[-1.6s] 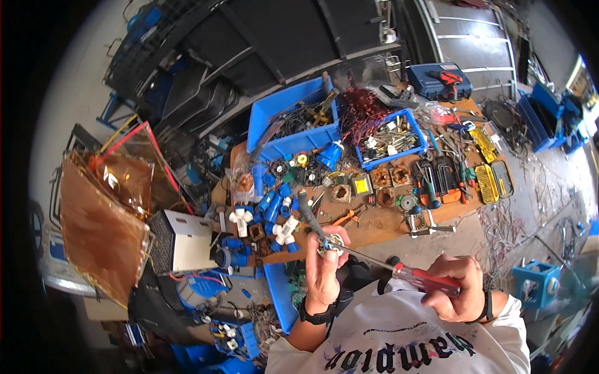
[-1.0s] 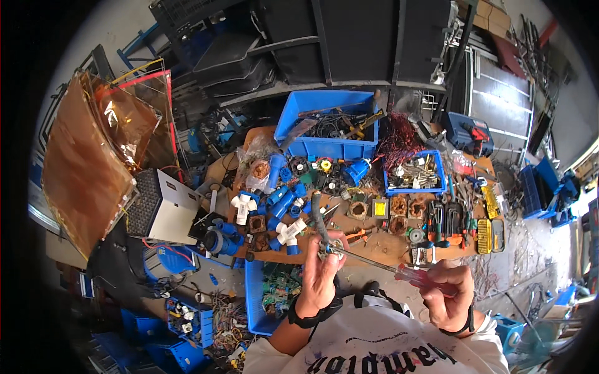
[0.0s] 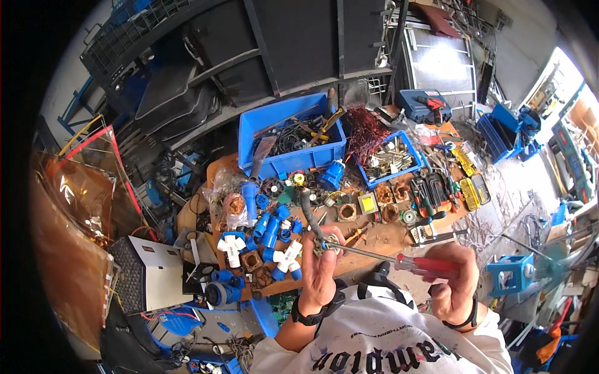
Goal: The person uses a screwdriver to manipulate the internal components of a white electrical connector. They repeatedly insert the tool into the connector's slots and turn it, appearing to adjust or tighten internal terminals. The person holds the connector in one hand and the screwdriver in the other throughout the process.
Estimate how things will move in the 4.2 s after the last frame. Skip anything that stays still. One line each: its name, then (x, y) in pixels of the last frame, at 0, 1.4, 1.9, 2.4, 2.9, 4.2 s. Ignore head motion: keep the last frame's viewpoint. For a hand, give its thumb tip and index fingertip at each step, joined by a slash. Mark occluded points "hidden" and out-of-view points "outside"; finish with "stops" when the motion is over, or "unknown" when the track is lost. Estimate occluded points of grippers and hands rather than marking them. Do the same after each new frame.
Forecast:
red-handled screwdriver: (402, 262) (398, 295) (396, 292) (396, 293) (394, 298) (393, 301)
white electrical connector with gray cable stub: (326, 243) (325, 265) (321, 270) (321, 273) stops
left hand: (330, 251)/(332, 230) (327, 273)/(328, 251) (326, 279)/(326, 254) (326, 281)/(326, 258) stops
right hand: (418, 292)/(435, 258) (408, 310)/(425, 289) (410, 314)/(420, 298) (413, 315)/(423, 299) (407, 319)/(418, 290) (405, 316)/(410, 303)

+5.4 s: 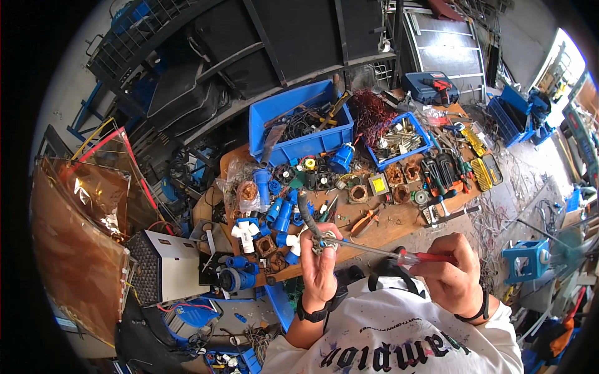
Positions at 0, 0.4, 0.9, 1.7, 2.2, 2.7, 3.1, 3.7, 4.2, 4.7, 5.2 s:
red-handled screwdriver: (402, 258) (404, 258) (408, 256) (424, 251) (439, 248) (452, 238) (484, 226) (505, 211) (514, 208) stops
white electrical connector with gray cable stub: (324, 240) (325, 239) (329, 238) (319, 225) (300, 194) (342, 192) (426, 190) (466, 187) (482, 183) stops
left hand: (329, 248)/(329, 227) (333, 246)/(328, 226) (337, 245)/(331, 224) (311, 218)/(322, 209) (302, 195)/(292, 181) (326, 185)/(345, 179) (413, 189)/(427, 177) (458, 185)/(464, 174) (485, 184)/(476, 172) stops
right hand: (421, 271)/(413, 269) (419, 269)/(415, 266) (421, 269)/(420, 263) (435, 267)/(441, 256) (446, 265)/(454, 254) (459, 255)/(462, 240) (497, 237)/(490, 224) (520, 217)/(508, 210) (524, 218)/(519, 205) stops

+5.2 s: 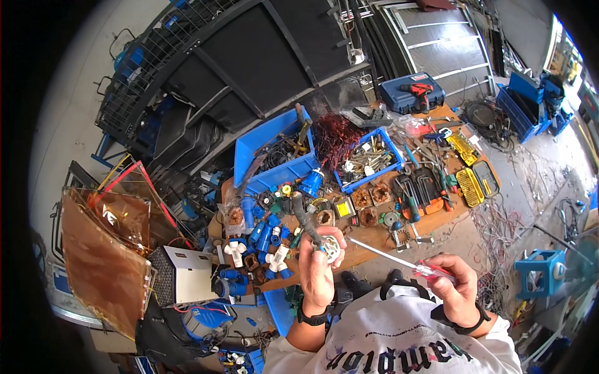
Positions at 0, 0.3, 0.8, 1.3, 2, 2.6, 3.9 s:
red-handled screwdriver: (417, 268) (406, 276) (402, 276) (405, 280) (418, 259) (405, 275) (289, 290)
white electrical connector with gray cable stub: (327, 248) (329, 251) (332, 258) (333, 258) (305, 233) (320, 249) (238, 265)
left hand: (317, 253)/(332, 230) (321, 257)/(334, 234) (324, 265)/(337, 239) (324, 262)/(336, 240) (300, 234)/(304, 222) (302, 247)/(327, 236) (237, 267)/(246, 257)
right hand: (432, 282)/(426, 266) (419, 291)/(418, 273) (423, 284)/(410, 274) (419, 291)/(415, 275) (435, 265)/(423, 258) (420, 288)/(415, 271) (294, 307)/(296, 286)

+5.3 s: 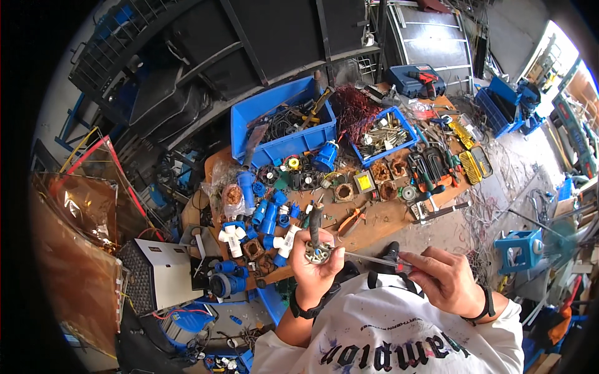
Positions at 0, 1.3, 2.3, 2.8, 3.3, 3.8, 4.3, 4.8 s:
red-handled screwdriver: (397, 266) (394, 272) (405, 268) (401, 268) (407, 262) (415, 264) (412, 258) (411, 258)
white electrical connector with gray cable stub: (317, 252) (333, 258) (322, 257) (316, 257) (319, 258) (326, 258) (322, 257) (320, 257)
left hand: (344, 246)/(324, 239) (362, 253)/(341, 246) (353, 252)/(326, 242) (346, 253)/(320, 242) (350, 256)/(325, 242) (355, 256)/(331, 243) (352, 255)/(327, 241) (350, 254)/(324, 242)
right hand: (412, 279)/(405, 257) (406, 288)/(399, 268) (420, 279)/(417, 259) (419, 282)/(419, 262) (433, 278)/(438, 262) (451, 279)/(452, 261) (436, 272)/(445, 249) (427, 273)/(435, 254)

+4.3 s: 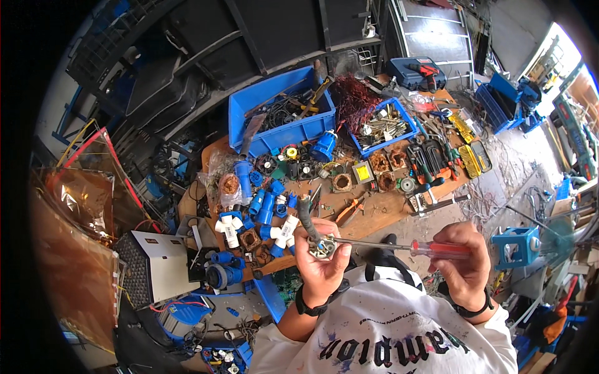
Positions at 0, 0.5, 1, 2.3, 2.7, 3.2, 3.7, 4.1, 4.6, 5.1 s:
red-handled screwdriver: (414, 248) (412, 248) (408, 252) (409, 255) (407, 257) (410, 262) (446, 229) (480, 202) (490, 184) (492, 183)
white electrical connector with gray cable stub: (321, 246) (318, 246) (316, 244) (323, 247) (324, 251) (331, 248) (381, 217) (436, 192) (449, 179) (460, 180)
left hand: (351, 244)/(326, 230) (350, 243)/(323, 230) (345, 241)/(322, 228) (318, 253)/(323, 230) (316, 255)/(326, 235) (324, 246)/(333, 233) (380, 209)/(380, 210) (437, 183)/(430, 185) (448, 170)/(442, 174) (460, 171)/(452, 175)
right hand: (438, 263)/(447, 239) (428, 264)/(437, 244) (426, 273)/(437, 248) (425, 266)/(428, 253) (425, 269)/(427, 250) (422, 274)/(427, 257) (453, 244)/(451, 221) (490, 204)/(476, 206) (499, 195)/(490, 180) (502, 193)/(499, 179)

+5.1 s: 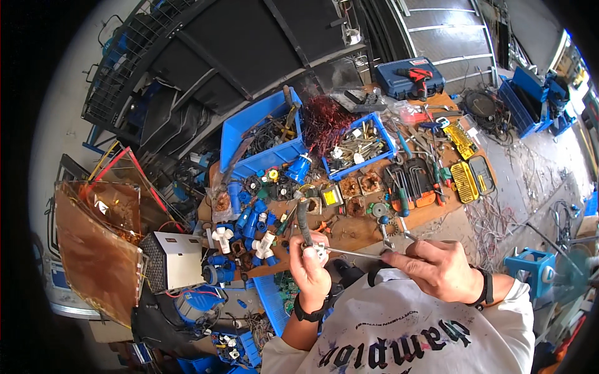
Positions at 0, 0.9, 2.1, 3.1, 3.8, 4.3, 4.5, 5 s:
red-handled screwdriver: (382, 258) (404, 267) (399, 271) (401, 273) (402, 270) (398, 269) (397, 266) (395, 270)
white electrical connector with gray cable stub: (315, 252) (325, 257) (317, 270) (317, 274) (320, 270) (315, 266) stops
left hand: (305, 246)/(318, 243) (316, 254)/(328, 246) (306, 268)/(319, 259) (306, 272)/(319, 263) (308, 267)/(321, 259) (304, 264)/(317, 255) (301, 263)/(314, 254) (299, 265)/(313, 257)
right hand: (403, 270)/(392, 255) (412, 281)/(405, 263) (413, 285)/(407, 264) (416, 287)/(414, 261) (420, 279)/(415, 261) (417, 285)/(409, 264) (417, 277)/(410, 257) (415, 277)/(405, 262)

